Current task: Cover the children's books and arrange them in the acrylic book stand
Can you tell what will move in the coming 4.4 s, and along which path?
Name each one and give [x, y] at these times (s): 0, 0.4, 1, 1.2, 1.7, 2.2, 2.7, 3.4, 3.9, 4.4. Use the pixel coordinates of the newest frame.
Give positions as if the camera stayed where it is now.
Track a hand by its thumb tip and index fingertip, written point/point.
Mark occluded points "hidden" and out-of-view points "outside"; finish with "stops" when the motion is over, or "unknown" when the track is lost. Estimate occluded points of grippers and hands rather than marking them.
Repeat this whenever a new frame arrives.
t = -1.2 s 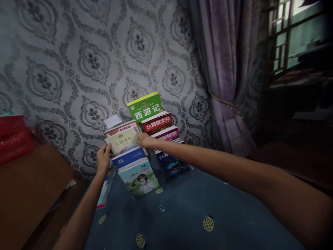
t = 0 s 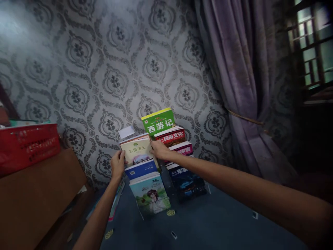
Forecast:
cream and green 三国演义 book: [137, 153] [137, 153] [143, 150] [143, 147] [155, 135] [164, 134] [164, 133] [160, 135] [157, 129] [166, 117]
left hand: [125, 151]/[126, 155] [125, 152]/[125, 156] [129, 144]/[130, 149] [128, 142]/[129, 146] [140, 132]/[141, 137] [150, 133]/[153, 136] [148, 131]/[150, 135] [143, 133]/[146, 136] [129, 133]/[131, 134] [131, 145]/[131, 142]

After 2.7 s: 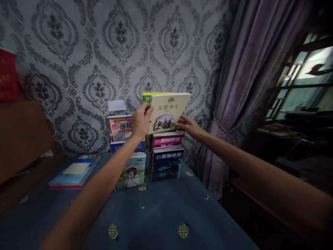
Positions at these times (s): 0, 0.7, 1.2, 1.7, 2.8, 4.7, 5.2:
cream and green 三国演义 book: [166, 114] [161, 115] [163, 107] [185, 94] [147, 102] [128, 124] [128, 126]
left hand: [152, 106]/[152, 111] [146, 106]/[147, 111] [131, 100]/[132, 102] [125, 117]/[125, 114] [117, 116]/[116, 111] [114, 120]/[115, 117] [115, 124]/[118, 120]
right hand: [173, 124]/[171, 119] [166, 129]/[164, 126] [171, 104]/[170, 103] [199, 92]/[192, 92] [158, 100]/[156, 102] [136, 127]/[135, 125] [138, 127]/[136, 126]

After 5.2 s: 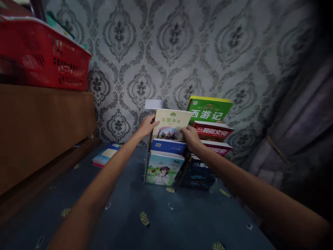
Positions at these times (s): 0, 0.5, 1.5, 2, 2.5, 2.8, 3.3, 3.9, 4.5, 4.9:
left hand: [159, 123]/[161, 120] [159, 124]/[160, 121] [158, 126]/[157, 128] unknown
right hand: [180, 130]/[177, 129] [180, 127]/[179, 127] [187, 117]/[181, 120] [185, 118]/[185, 119] unknown

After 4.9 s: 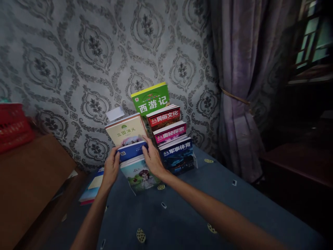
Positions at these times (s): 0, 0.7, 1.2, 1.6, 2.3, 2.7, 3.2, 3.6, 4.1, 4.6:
cream and green 三国演义 book: [127, 135] [127, 135] [127, 135] [127, 135] [126, 132] [126, 132] [121, 128] [91, 122] [113, 136] [120, 140]
left hand: [119, 152]/[122, 147] [126, 152]/[121, 144] [127, 153]/[118, 142] [125, 154]/[118, 142] [111, 140]/[109, 134] [114, 140]/[113, 140] [105, 125]/[107, 127] [62, 117]/[69, 118] [92, 132]/[95, 134] [103, 141]/[104, 144]
right hand: [143, 147]/[141, 136] [156, 178]/[155, 162] [158, 181]/[157, 164] [153, 165]/[150, 150] [137, 152]/[135, 151] [134, 153]/[136, 157] [135, 153]/[137, 157] [136, 153]/[136, 156] [140, 154]/[138, 150] [147, 149]/[145, 141]

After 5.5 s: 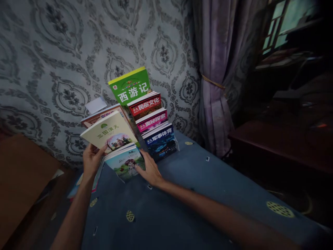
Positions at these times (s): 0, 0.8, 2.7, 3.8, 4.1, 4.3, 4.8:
cream and green 三国演义 book: [111, 135] [116, 139] [117, 140] [106, 123] [108, 108] [107, 96] [88, 109]
left hand: [107, 145]/[101, 142] [107, 149]/[107, 151] [101, 150]/[102, 145] [74, 138]/[79, 137] [104, 150]/[106, 145] [104, 151]/[108, 147] [104, 152]/[107, 149]
right hand: [135, 165]/[137, 150] [130, 154]/[132, 135] [127, 139]/[124, 128] [101, 115]/[106, 109] [103, 99]/[108, 93] [105, 89]/[110, 84] [86, 96]/[94, 97]

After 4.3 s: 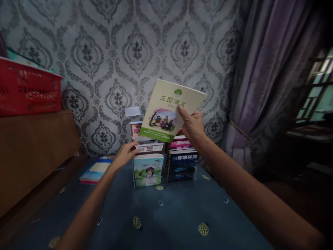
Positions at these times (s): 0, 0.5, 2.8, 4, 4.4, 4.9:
cream and green 三国演义 book: [169, 111] [155, 115] [147, 137] stops
left hand: [139, 150]/[141, 148] [142, 150]/[141, 149] [136, 145]/[135, 133] [136, 140]/[137, 135] [138, 147]/[133, 137] [135, 145]/[133, 140]
right hand: [179, 108]/[177, 105] [166, 108]/[163, 109] [161, 135]/[157, 136] [160, 151]/[161, 143] [159, 151]/[161, 142] [157, 151]/[158, 144]

